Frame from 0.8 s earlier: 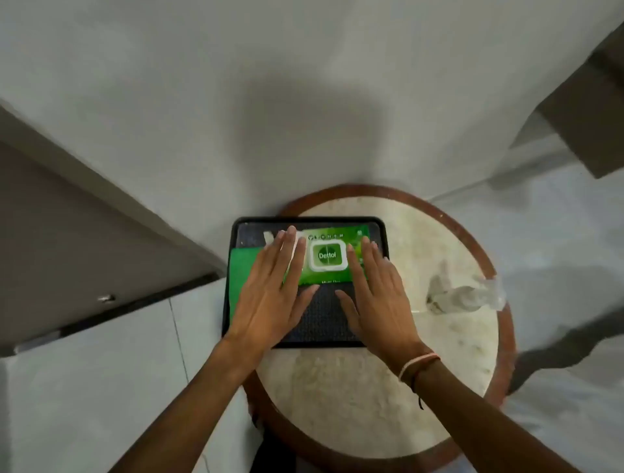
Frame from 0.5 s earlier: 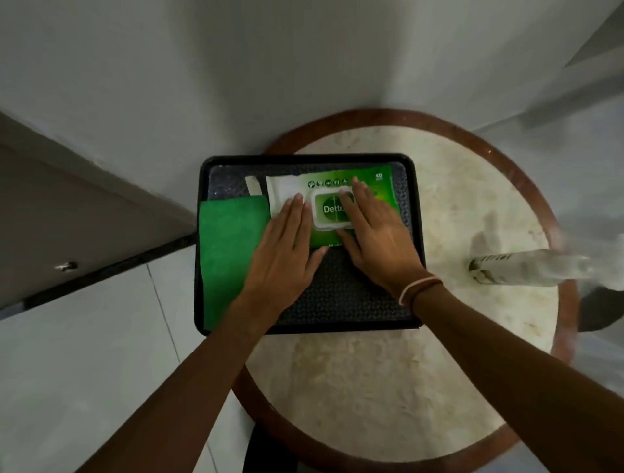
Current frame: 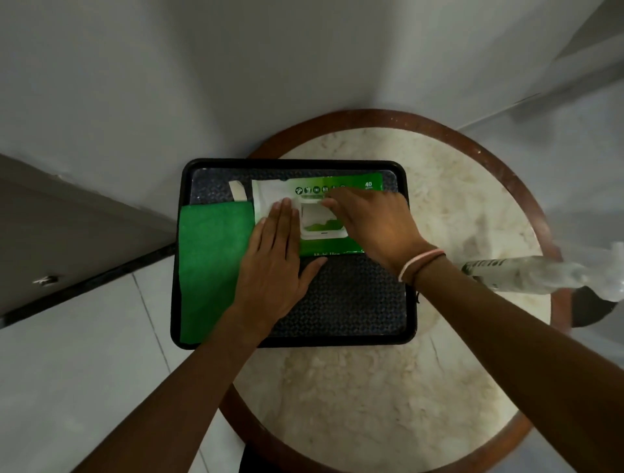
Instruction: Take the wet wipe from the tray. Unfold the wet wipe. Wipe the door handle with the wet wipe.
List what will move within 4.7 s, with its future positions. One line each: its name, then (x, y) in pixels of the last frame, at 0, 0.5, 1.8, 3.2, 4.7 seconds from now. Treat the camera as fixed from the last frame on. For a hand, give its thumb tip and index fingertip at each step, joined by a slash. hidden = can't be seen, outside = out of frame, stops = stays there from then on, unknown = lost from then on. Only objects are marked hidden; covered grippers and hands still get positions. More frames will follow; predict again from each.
left hand: (322, 254)/(286, 209) (311, 217)/(307, 213) unknown
right hand: (326, 200)/(335, 202) (326, 187)/(328, 190) unknown

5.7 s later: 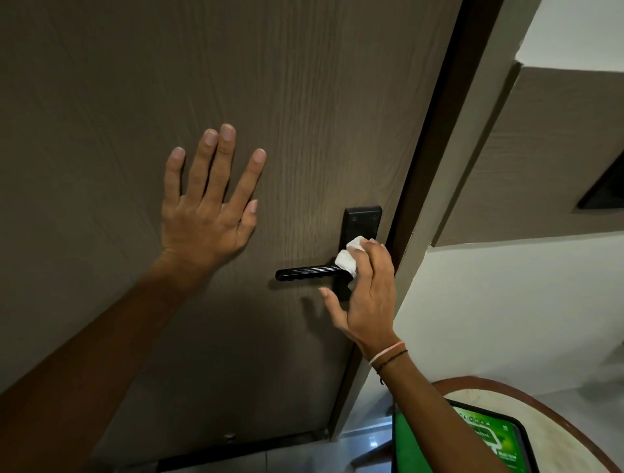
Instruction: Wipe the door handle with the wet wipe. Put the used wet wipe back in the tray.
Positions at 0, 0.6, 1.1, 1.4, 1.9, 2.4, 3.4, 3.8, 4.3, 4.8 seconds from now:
white wet wipe: (352, 257) (350, 264) (296, 271) (351, 264) (287, 263) (354, 265) (293, 264) (337, 290) (525, 386) outside
left hand: (247, 192)/(246, 145) (248, 191)/(246, 143) (248, 193)/(247, 145) (247, 192)/(246, 144) (247, 190)/(245, 144) (247, 190)/(248, 145) (249, 193)/(248, 145) (275, 211)/(270, 163) (521, 393)/(499, 368) outside
right hand: (319, 280)/(353, 245) (266, 283)/(297, 265) (276, 298)/(290, 261) (319, 285)/(356, 251) (258, 291)/(264, 256) (309, 287)/(359, 253) (297, 295)/(273, 276) (333, 327)/(337, 282) (533, 370)/(518, 368) outside

